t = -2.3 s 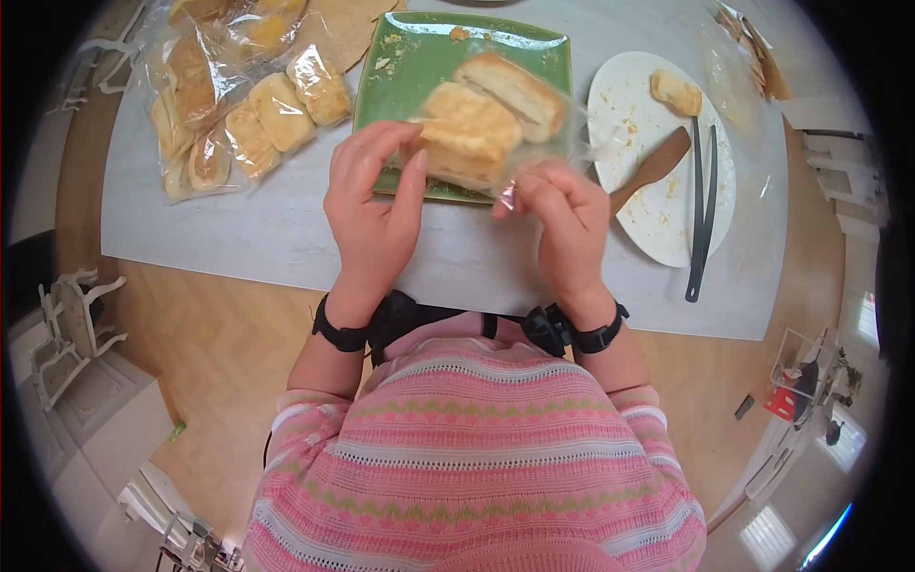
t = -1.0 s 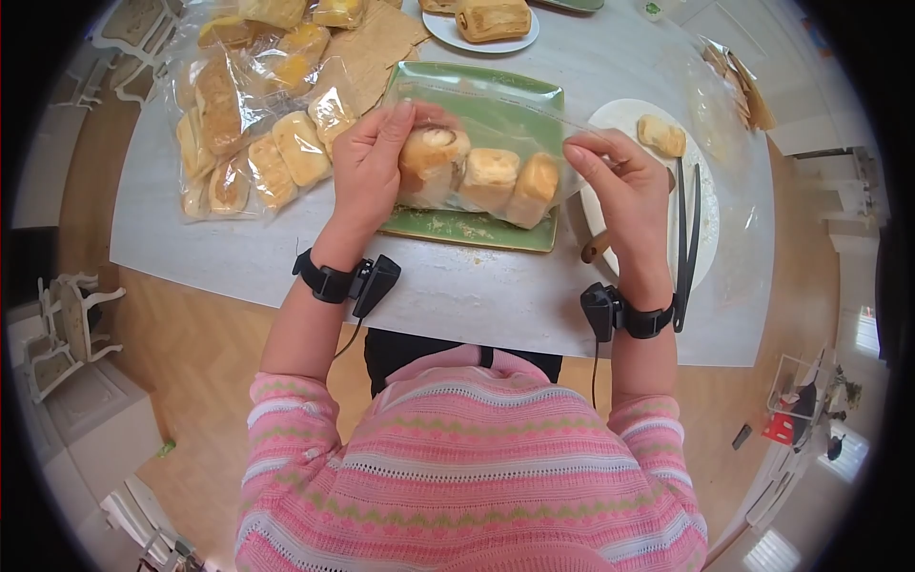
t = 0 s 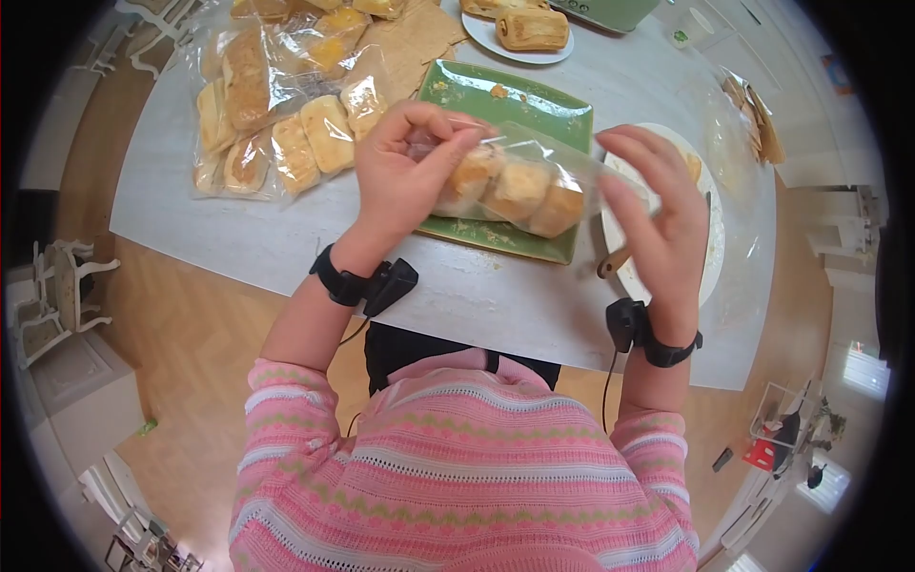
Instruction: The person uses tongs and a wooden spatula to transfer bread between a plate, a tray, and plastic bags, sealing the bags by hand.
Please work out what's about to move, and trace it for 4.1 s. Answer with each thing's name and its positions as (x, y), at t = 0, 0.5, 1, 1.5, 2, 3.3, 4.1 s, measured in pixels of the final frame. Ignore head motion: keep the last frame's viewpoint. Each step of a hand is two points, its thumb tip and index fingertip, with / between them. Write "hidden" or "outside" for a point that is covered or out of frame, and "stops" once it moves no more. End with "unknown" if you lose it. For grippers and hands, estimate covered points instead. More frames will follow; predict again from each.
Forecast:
clear bag with three bread rolls: (512, 183) (474, 171) (329, 36) (346, 42) (349, 51) (357, 49) (357, 49)
clear plastic bag: hidden hidden (620, 40) hidden hidden hidden (632, 176)
spare clear plastic bags: (739, 265) (739, 265) (739, 265) (739, 265) (739, 265) (748, 295) (661, 202)
left hand: (468, 136)/(450, 134) (380, 124)/(365, 123) (251, 20)/(234, 31) (276, 19)/(265, 27) (276, 34)/(285, 21) (437, 55)/(431, 25) (612, 207)/(611, 198)
right hand: (608, 185)/(606, 145) (593, 182)/(595, 171) (558, 210)/(557, 180) (580, 245)/(581, 219) (637, 283)/(639, 264) (752, 307)/(748, 308) (635, 290)/(645, 282)

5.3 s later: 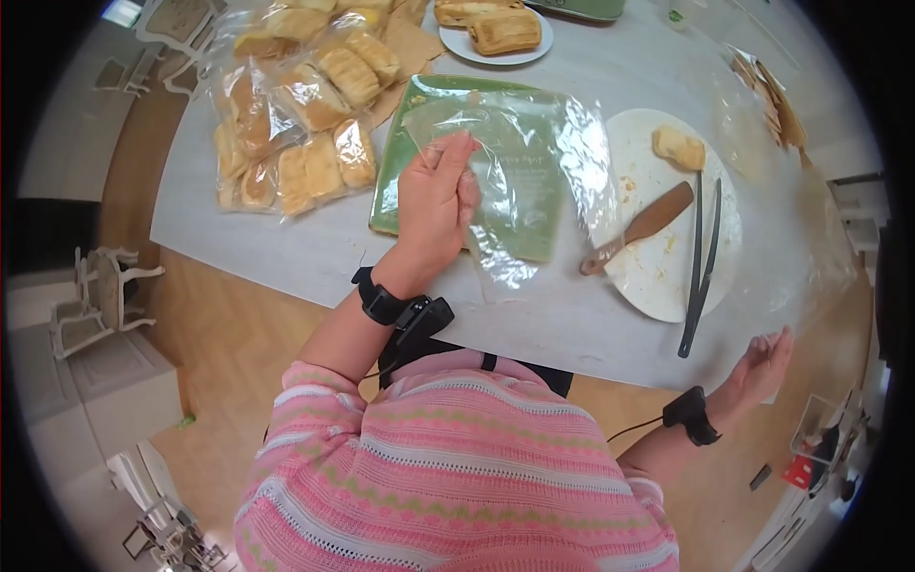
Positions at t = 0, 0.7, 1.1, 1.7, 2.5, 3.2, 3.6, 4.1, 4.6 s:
clear plastic bag: (512, 183) (483, 134) (509, 145) (490, 161) (516, 176) (523, 166) (531, 167) (527, 164) (532, 143)
spare clear plastic bags: (783, 250) (767, 285) (767, 276) stops
left hand: (462, 137)/(476, 154) (394, 139)/(406, 135) (408, 148)/(420, 144) (497, 220)/(447, 140) (471, 188)/(484, 167) (487, 179)/(493, 164) (498, 163)/(497, 150) (496, 166)/(493, 154) (509, 142)/(508, 133)
right hand: (785, 334)/(782, 327) (762, 341)/(775, 343) (611, 267)/(613, 237) (558, 209)/(548, 198) (611, 247)/(611, 229) (709, 275)/(715, 265) (722, 270)/(710, 265) (711, 275)/(705, 256) (716, 273)/(705, 258)

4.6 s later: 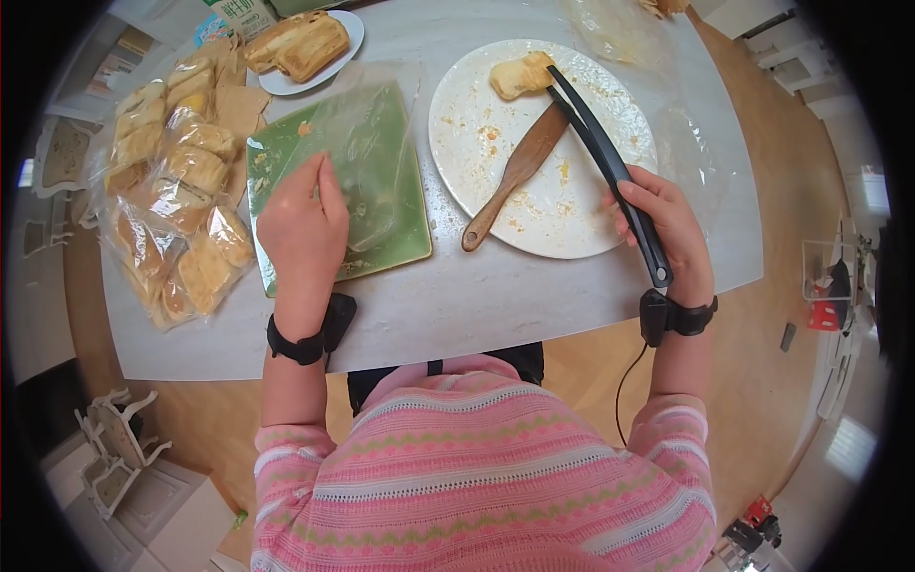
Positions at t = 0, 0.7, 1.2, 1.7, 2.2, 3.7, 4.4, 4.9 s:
clear plastic bag: (350, 154) (405, 103) (420, 83) (413, 100) (405, 98) (371, 126) (354, 161) (349, 169)
black tongs: (613, 169) (609, 162) (599, 164) (586, 166) (582, 174) (553, 193) (516, 169) (515, 172)
small pale bread roll: (522, 76) (519, 76) (497, 87) (489, 98) (490, 106) (456, 137) (406, 120) (401, 125)
left hand: (325, 167)/(323, 158) (392, 110)/(385, 121) (446, 103)/(438, 109) (465, 107)/(465, 103) (462, 105)/(463, 100) (415, 151)/(429, 129) (376, 198)/(389, 170) (363, 193)/(367, 170)
right hand: (623, 184)/(607, 171) (616, 176)/(601, 160) (611, 183)/(595, 167) (601, 187)/(582, 170) (599, 205)/(582, 175) (598, 242)/(582, 194) (554, 207)/(534, 154) (556, 211)/(535, 158)

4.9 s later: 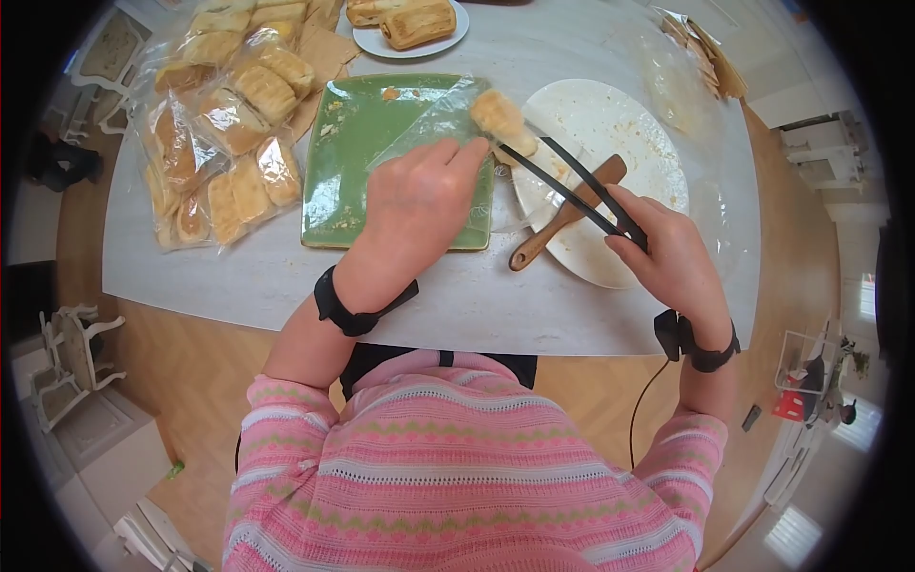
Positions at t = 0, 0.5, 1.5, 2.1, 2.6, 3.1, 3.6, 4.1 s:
clear plastic bag: (457, 143) (452, 148) (444, 149) (435, 151) (423, 147) (417, 151) (402, 145) (407, 146)
black tongs: (589, 197) (585, 197) (571, 192) (538, 212) (554, 181) (555, 44) (524, 8) (532, 15)
small pale bread roll: (502, 123) (497, 122) (474, 137) (440, 131) (418, 111) stops
left hand: (462, 170)/(475, 150) (452, 158)/(460, 149) (436, 137)/(437, 131) (425, 139)/(425, 134) (405, 142)/(404, 131) (399, 144)/(399, 135) (397, 154)/(399, 138) (398, 158)/(404, 139)
right hand: (619, 239)/(613, 191) (614, 236)/(608, 189) (606, 251)/(592, 185) (586, 263)/(558, 203) (616, 245)/(587, 183) (605, 90)/(587, 50) (571, 26)/(545, 1) (569, 25)/(547, 10)

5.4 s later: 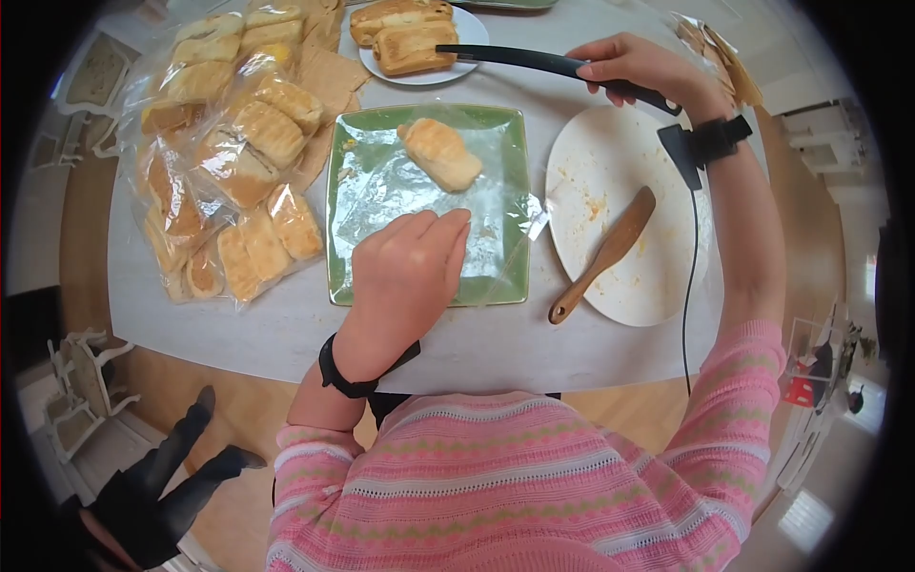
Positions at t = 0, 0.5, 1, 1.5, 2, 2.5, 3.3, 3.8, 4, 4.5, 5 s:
black tongs: (560, 64) (577, 78) (582, 83) (586, 78) (567, 85) (573, 86) (569, 84) (569, 64) (560, 64) (557, 79) (547, 87)
wooden spatula: (606, 256) (611, 252) (598, 253) (341, 133) (324, 131) (335, 131) (336, 118) (335, 118) (338, 117) (345, 116) (354, 115)
left hand: (461, 232)/(463, 218) (574, 323)/(588, 282) (562, 296)/(571, 274) (315, 227)/(306, 189) (294, 197)/(298, 160) (303, 188)/(318, 147) (317, 151)/(310, 136) (312, 151)/(305, 133) (316, 148)/(308, 130) (324, 145)/(321, 132) (331, 147)/(329, 130)
right hand: (582, 74)/(568, 66) (598, 88)/(582, 86) (596, 92)/(584, 76) (604, 93)/(587, 76) (590, 105)/(577, 82) (591, 101)/(579, 84) (589, 97)/(578, 81) (588, 72)/(574, 60) (576, 69)/(564, 60) (573, 83)/(562, 92) (558, 86)/(555, 101)

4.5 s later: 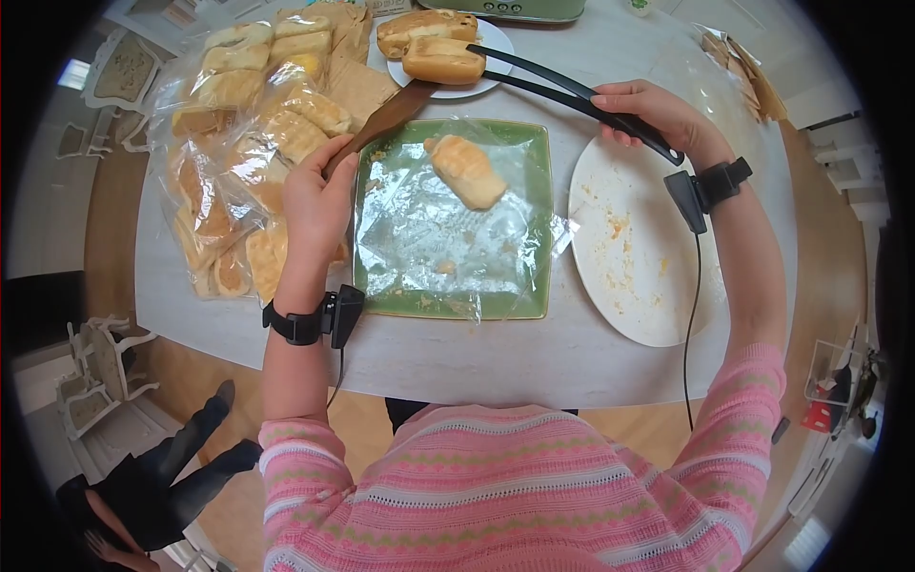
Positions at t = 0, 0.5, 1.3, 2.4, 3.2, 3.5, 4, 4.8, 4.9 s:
clear plastic bag: (460, 222) (460, 222) (460, 222) (460, 222) (466, 224) (475, 234) (468, 249) (479, 236) (481, 237)
black tongs: (580, 96) (570, 104) (599, 114) (655, 237) (655, 333) (631, 328) (616, 326) (698, 267) (687, 258)
wooden spatula: (373, 129) (382, 128) (383, 126) (407, 121) (404, 129) stops
small pale bread roll: (467, 172) (467, 172) (467, 172) (467, 172) (467, 172) (460, 193) (459, 201) (467, 201) (467, 202)
golden ridged bread roll: (443, 60) (442, 59) (469, 59) (529, 144) (552, 257) (520, 252) (462, 258) (466, 277) (469, 279)
left hand: (352, 157)/(349, 144) (359, 159)/(357, 142) (356, 167)/(350, 149) (384, 179)/(369, 140) (494, 264)/(507, 228) (525, 274)/(537, 251) (522, 289)/(539, 273) (446, 239)/(450, 217) (448, 238)/(449, 212)
right hand: (596, 100)/(586, 109) (581, 103)/(579, 118) (614, 123)/(602, 118) (682, 269)/(662, 248) (680, 362)/(666, 339) (657, 351)/(642, 328) (641, 346)/(625, 318) (700, 306)/(710, 274) (693, 297)/(706, 266)

